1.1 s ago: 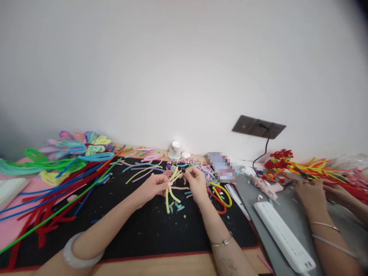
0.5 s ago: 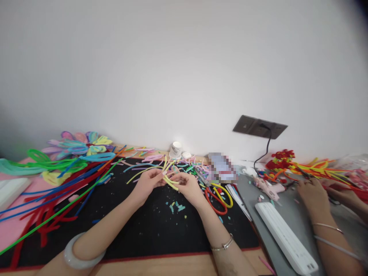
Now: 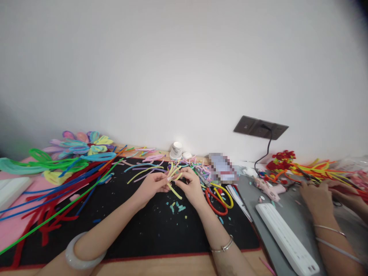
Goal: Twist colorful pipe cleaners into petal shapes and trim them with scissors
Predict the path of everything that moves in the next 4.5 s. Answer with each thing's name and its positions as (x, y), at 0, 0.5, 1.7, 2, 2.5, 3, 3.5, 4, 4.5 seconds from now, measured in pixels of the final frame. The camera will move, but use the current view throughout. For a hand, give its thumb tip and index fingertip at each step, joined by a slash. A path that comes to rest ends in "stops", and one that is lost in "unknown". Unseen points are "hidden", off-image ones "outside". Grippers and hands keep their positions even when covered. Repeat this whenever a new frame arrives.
pale yellow pipe cleaner petal: (172, 179) (176, 182) (175, 183) (177, 183) (170, 170) (174, 177) (174, 182) (174, 182) (173, 186)
left hand: (173, 179)/(170, 183) (175, 182)/(170, 188) (176, 183)/(171, 188) (177, 185)/(173, 190) (169, 173)/(169, 174) (174, 182)/(176, 182) (176, 184)/(176, 192) (175, 184)/(174, 192) (177, 188)/(175, 195)
right hand: (176, 181)/(174, 179) (187, 171)/(189, 173) (180, 174)/(181, 176) (185, 172)/(188, 178) (174, 181)/(176, 183) (179, 176)/(180, 177) (176, 179)/(180, 182) (176, 181)/(177, 181) (176, 182)/(179, 184)

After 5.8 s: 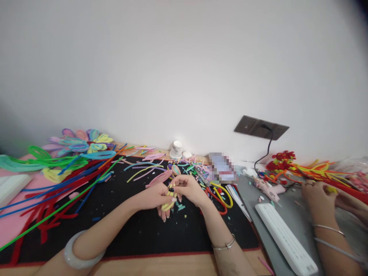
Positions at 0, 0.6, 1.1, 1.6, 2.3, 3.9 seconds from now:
pale yellow pipe cleaner petal: (170, 199) (173, 182) (173, 176) (172, 177) (169, 191) (173, 181)
left hand: (178, 199)/(171, 213) (175, 181)/(172, 189) (169, 174)/(171, 172) (171, 175)/(171, 173) (176, 187)/(174, 199) (174, 182)/(170, 192)
right hand: (172, 189)/(171, 187) (178, 177)/(181, 177) (180, 173)/(182, 174) (179, 173)/(181, 176) (172, 182)/(173, 185) (175, 177)/(178, 187)

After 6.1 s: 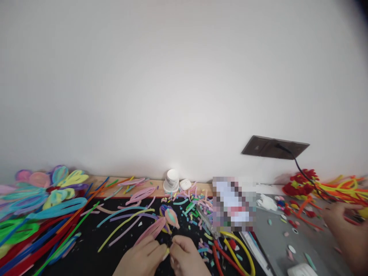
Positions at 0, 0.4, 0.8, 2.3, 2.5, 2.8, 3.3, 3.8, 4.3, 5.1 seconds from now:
pale yellow pipe cleaner petal: (167, 251) (155, 271) (162, 249) (165, 259) (167, 261) (170, 263) (169, 262) (170, 274) outside outside
red and yellow handled scissors: (223, 244) (223, 244) (218, 240) outside outside outside outside outside outside outside
left hand: (155, 253)/(160, 265) (167, 253)/outside (165, 246)/(167, 260) (168, 254)/(165, 263) (169, 256)/(164, 270) (171, 259)/outside (172, 259)/(165, 272) (175, 266)/outside (174, 270)/outside outside/(171, 264)
right hand: (166, 240)/(173, 257) (168, 246)/(174, 267) (220, 253)/(216, 248) outside outside outside unknown

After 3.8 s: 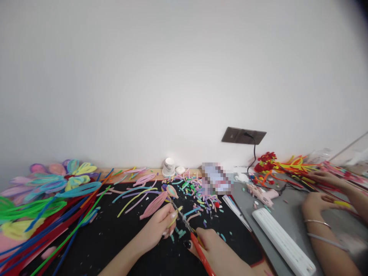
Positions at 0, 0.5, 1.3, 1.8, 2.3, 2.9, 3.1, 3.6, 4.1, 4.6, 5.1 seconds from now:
pale yellow pipe cleaner petal: (176, 213) (172, 221) (173, 217) (172, 212) (168, 184) (161, 191) stops
red and yellow handled scissors: (192, 235) (195, 230) (210, 211) stops
light blue pipe cleaner: (129, 191) (129, 191) (129, 191) (129, 191) (129, 191) (129, 191) (139, 191) (140, 188) (162, 195) (148, 197) (155, 198)
pale yellow pipe cleaner: (133, 199) (133, 199) (133, 199) (133, 199) (133, 199) (133, 199) (141, 195) (145, 183) (165, 196) (173, 218) (162, 212)
left hand: (178, 210)/(173, 220) (178, 211)/(173, 221) (178, 217)/(175, 213) (174, 207)/(170, 216) (153, 198)/(152, 198) (136, 192)/(134, 184) (134, 196)/(138, 189) (143, 188)/(147, 183) (160, 199)/(163, 198) (153, 189)/(152, 193) (160, 193)/(159, 201)
right hand: (192, 241)/(198, 252) (189, 242)/(196, 249) (193, 216)/(193, 218) (182, 211)/(181, 221) (178, 186)/(177, 195) (169, 188)/(174, 198) (175, 186)/(177, 196) (172, 188)/(173, 195) (172, 187)/(173, 193) (166, 195)/(169, 196) (167, 193)/(169, 192)

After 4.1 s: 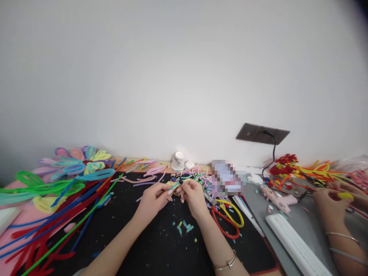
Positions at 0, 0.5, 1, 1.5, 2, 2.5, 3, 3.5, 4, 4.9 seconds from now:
light blue pipe cleaner: (172, 188) (161, 190) (168, 191) (175, 193) (178, 198) (175, 199) (175, 197) (176, 195) (176, 196) (181, 199)
pale yellow pipe cleaner: (175, 189) (184, 213) (174, 206) (175, 202) (178, 199) (175, 201) (177, 198) (177, 199) (177, 199) (181, 202)
left hand: (169, 191)/(172, 191) (164, 182)/(161, 185) (170, 186)/(168, 193) (175, 191)/(169, 198) (178, 198)/(172, 203) (176, 198)/(175, 208) (175, 198)/(174, 209) (174, 198)/(174, 208) (175, 194)/(175, 205) (179, 199)/(173, 213)
right hand: (181, 181)/(182, 187) (175, 189)/(178, 190) (177, 187)/(179, 186) (179, 185)/(181, 184) (182, 182)/(182, 182) (178, 188)/(178, 189) (184, 184)/(182, 188) (183, 182)/(184, 189) (177, 187)/(179, 189) (185, 181)/(190, 191)

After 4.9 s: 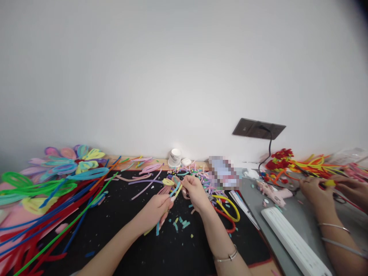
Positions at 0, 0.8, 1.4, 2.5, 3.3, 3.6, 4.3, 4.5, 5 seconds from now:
light blue pipe cleaner: (171, 196) (171, 201) (174, 207) (174, 222) (174, 205) (171, 198) (172, 200) stops
pale yellow pipe cleaner: (173, 199) (174, 202) (177, 209) (177, 223) (174, 218) (175, 204) (173, 198) stops
left hand: (175, 196)/(169, 210) (178, 199)/(176, 212) (181, 220)/(181, 225) (173, 250)/(179, 241) (179, 207)/(172, 215) (171, 193)/(172, 195) (167, 192)/(170, 194) stops
right hand: (180, 178)/(186, 188) (179, 179)/(184, 187) (178, 181)/(182, 189) (180, 190)/(183, 198) (178, 194)/(180, 199) (179, 200)/(175, 200) (178, 200)/(177, 202) (178, 201)/(177, 203) (177, 203)/(176, 207)

